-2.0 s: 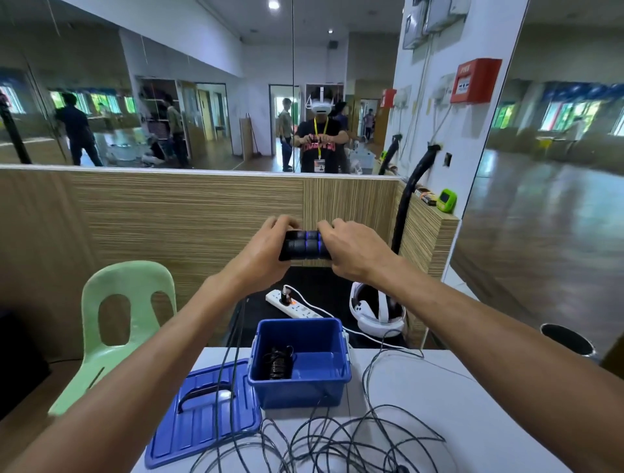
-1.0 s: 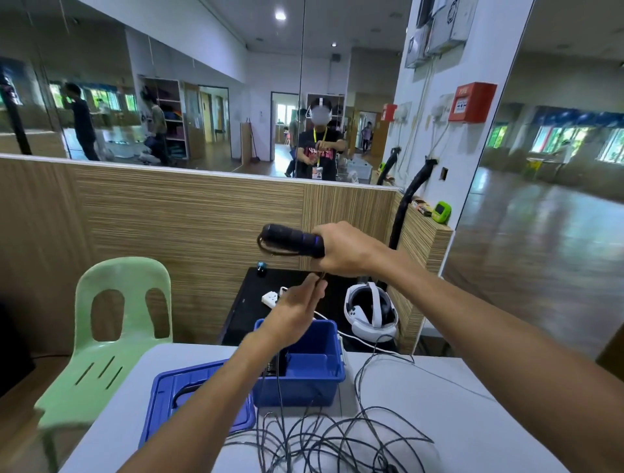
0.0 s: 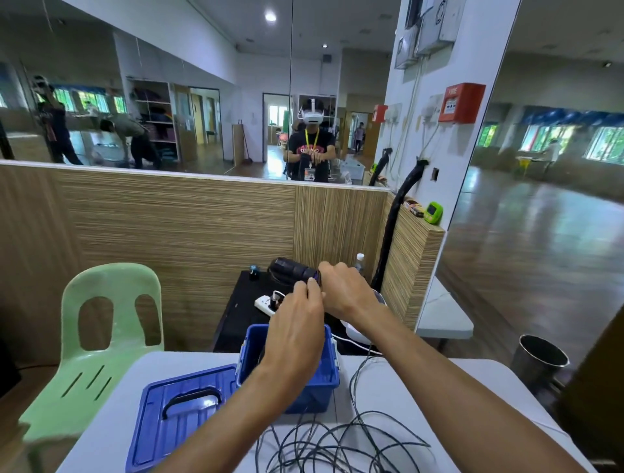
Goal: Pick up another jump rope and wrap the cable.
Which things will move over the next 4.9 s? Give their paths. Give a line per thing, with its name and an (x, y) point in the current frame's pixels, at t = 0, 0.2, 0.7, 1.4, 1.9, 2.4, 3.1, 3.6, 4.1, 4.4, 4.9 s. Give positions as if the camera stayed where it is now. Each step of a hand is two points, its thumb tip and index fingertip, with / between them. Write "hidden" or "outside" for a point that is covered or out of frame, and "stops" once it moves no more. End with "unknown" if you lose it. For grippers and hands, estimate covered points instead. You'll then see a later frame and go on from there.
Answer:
black jump rope with blue-ringed handles: (306, 275) (308, 284) (310, 291) (308, 293) (303, 312) (298, 317) (311, 300) (318, 288) (308, 327) (305, 351) (294, 354)
left hand: (318, 296)/(317, 279) (308, 297)/(324, 311) (313, 303)/(321, 313) (320, 308)/(326, 319) (289, 261)/(299, 271) (292, 261)/(298, 272) (309, 293)/(324, 315) (325, 340)/(324, 362) (314, 347)/(303, 323) (306, 317)/(304, 314) (290, 299)/(295, 299)
right hand: (316, 286)/(324, 278) (310, 297)/(324, 279) (314, 300)/(325, 282) (320, 300)/(326, 287) (305, 317)/(305, 265) (304, 317)/(312, 289) (316, 302)/(323, 294) (328, 298)/(333, 287) (323, 341)/(318, 325) (304, 369)/(312, 337) (294, 360)/(306, 334)

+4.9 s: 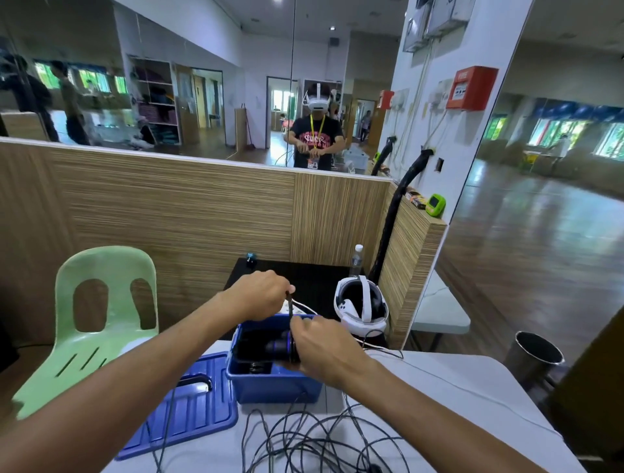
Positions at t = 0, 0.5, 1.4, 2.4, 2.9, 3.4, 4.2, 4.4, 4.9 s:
black jump rope with blue-ringed handles: (283, 347) (305, 303) (300, 310) (293, 341) (294, 353) (306, 315) (305, 313) (299, 320) (309, 308)
left hand: (281, 290)/(287, 290) (302, 328)/(309, 316) (299, 337)/(305, 355) (288, 345)/(296, 341) (279, 310)/(285, 304) (297, 335)/(300, 318) (301, 325)/(301, 356) (297, 340)/(302, 366) (292, 367)/(286, 392)
right hand: (283, 353)/(296, 327) (306, 318)/(312, 287) (301, 324)/(314, 302) (285, 360)/(291, 335) (287, 367)/(301, 328) (296, 329)/(298, 291) (301, 326)/(313, 296) (296, 332)/(305, 300) (301, 323)/(313, 296)

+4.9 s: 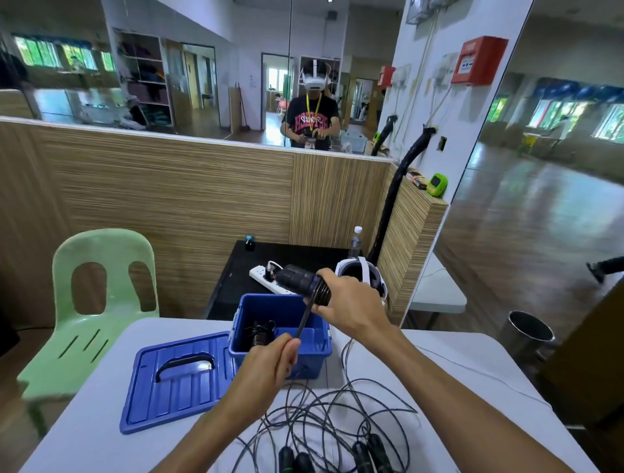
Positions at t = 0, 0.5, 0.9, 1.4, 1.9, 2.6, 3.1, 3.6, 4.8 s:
black jump rope with blue-ringed handles: (312, 286) (295, 326) (300, 347) (308, 292) (304, 277) (304, 301) (297, 328) (312, 299) (311, 289)
left hand: (296, 342)/(291, 367) (280, 334)/(285, 336) (266, 317)/(272, 310) (301, 296)/(294, 294) (302, 281)/(305, 304) (287, 324)/(295, 335) (282, 289)/(283, 287) (308, 300)/(301, 308) (301, 302)/(307, 323)
right hand: (304, 300)/(316, 275) (282, 349)/(294, 315) (290, 363)/(310, 329) (294, 303)/(297, 263) (297, 291)/(305, 250) (288, 324)/(294, 286) (283, 340)/(292, 296) (299, 307)/(297, 271) (301, 300)/(309, 263)

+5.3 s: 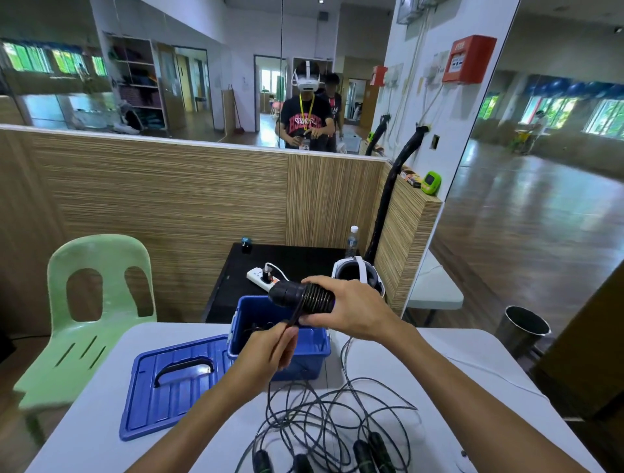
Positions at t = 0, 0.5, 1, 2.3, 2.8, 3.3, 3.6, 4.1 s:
black jump rope with blue-ringed handles: (309, 297) (303, 336) (306, 319) (324, 276) (319, 269) (318, 271) (316, 290) (324, 297)
left hand: (292, 327)/(294, 348) (285, 331)/(290, 321) (293, 293)/(291, 290) (316, 241)/(320, 240) (322, 232)/(328, 229) (306, 237)/(315, 237) (300, 252)/(310, 253) (315, 278)/(305, 274)
right hand: (298, 319)/(300, 280) (291, 352)/(287, 313) (293, 334)/(298, 311) (307, 296)/(311, 258) (308, 291)/(310, 246) (304, 300)/(301, 256) (307, 313)/(303, 269) (315, 313)/(316, 274)

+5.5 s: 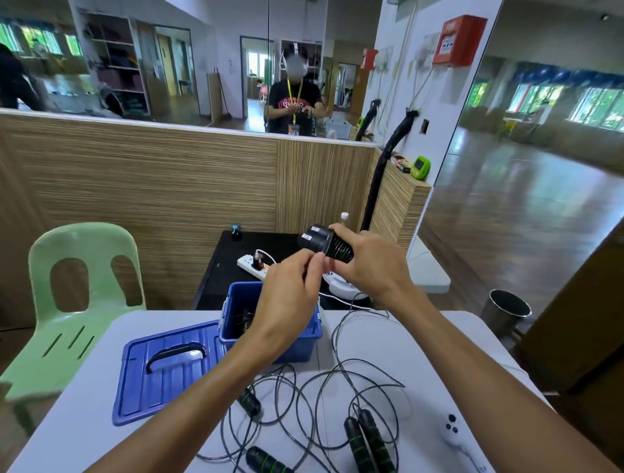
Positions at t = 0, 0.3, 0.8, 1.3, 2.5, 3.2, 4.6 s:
black jump rope with blue-ringed handles: (331, 246) (328, 253) (307, 275) (303, 309) (298, 285) (306, 301) (296, 319)
left hand: (315, 253)/(326, 270) (303, 279)/(309, 298) (281, 303)/(285, 315) (282, 260)/(276, 256) (284, 298)/(290, 302) (290, 269)/(287, 271) (285, 306)/(294, 301)
right hand: (319, 257)/(333, 222) (316, 264)/(326, 234) (295, 297)/(291, 254) (293, 322)/(280, 282) (289, 301)/(286, 262) (298, 316)/(296, 277) (290, 333)/(289, 295)

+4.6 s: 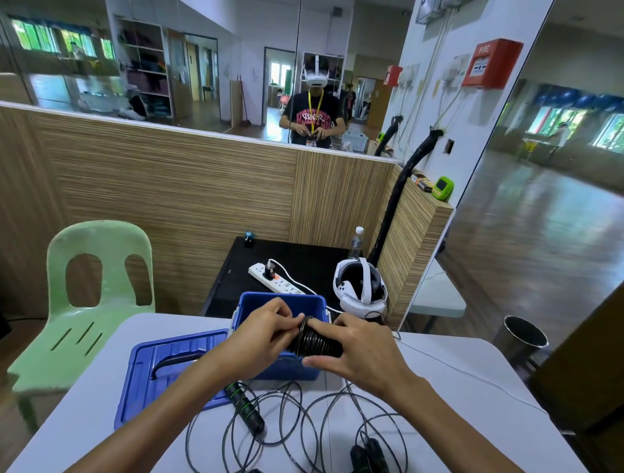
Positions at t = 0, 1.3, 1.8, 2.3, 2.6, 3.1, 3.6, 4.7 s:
black jump rope with blue-ringed handles: (312, 341) (313, 362) (310, 365) (310, 365) (313, 363) (319, 364) (320, 367) (335, 332)
left hand: (301, 326)/(310, 321) (301, 334)/(301, 346) (300, 345)/(301, 361) (302, 349)/(300, 363) (307, 356)/(308, 344) (304, 369)/(317, 353) (306, 371)/(316, 347) (349, 354)/(346, 351)
right hand: (305, 357)/(306, 315) (304, 375)/(305, 328) (303, 383)/(302, 343) (304, 382)/(304, 349) (305, 380)/(310, 348) (306, 382)/(322, 353) (308, 384)/(321, 355) (335, 343)/(340, 326)

